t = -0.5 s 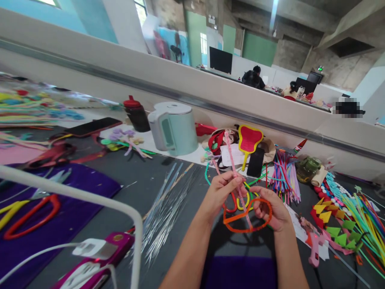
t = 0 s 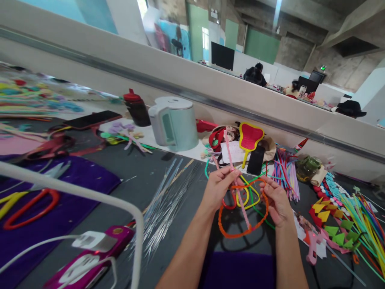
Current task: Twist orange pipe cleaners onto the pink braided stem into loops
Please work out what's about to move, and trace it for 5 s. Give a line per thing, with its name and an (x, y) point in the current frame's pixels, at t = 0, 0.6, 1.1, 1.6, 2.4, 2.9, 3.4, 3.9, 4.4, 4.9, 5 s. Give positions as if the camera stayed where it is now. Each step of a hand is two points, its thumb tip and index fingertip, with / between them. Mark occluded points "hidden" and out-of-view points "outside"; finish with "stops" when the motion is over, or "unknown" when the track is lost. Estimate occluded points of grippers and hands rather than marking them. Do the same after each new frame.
orange pipe cleaner loop: (244, 211) (243, 209) (244, 210) (248, 212) (246, 207) (248, 208) (249, 207) (249, 207) (252, 204) (260, 203) (261, 203)
pink braided stem: (236, 184) (234, 181) (235, 183) (239, 186) (238, 178) (241, 180) (240, 181) (240, 180) (240, 178) (246, 183) (247, 183)
left hand: (242, 171)/(240, 177) (240, 170)/(239, 174) (239, 168)/(239, 172) (244, 171)/(244, 174) (243, 170)/(245, 171) (246, 172)/(247, 172) (244, 171)/(244, 174) (244, 171)/(244, 173) (245, 172)/(245, 174) (248, 176)/(247, 175) (248, 177)/(247, 176)
right hand: (263, 188)/(264, 178) (266, 185)/(263, 184) (261, 193)/(263, 189) (270, 191)/(269, 194) (259, 189)/(259, 189) (259, 189)/(258, 181) (268, 184)/(269, 176) (271, 182)/(274, 176) (272, 183)/(274, 179) (275, 183)/(273, 185) (274, 186)/(273, 186)

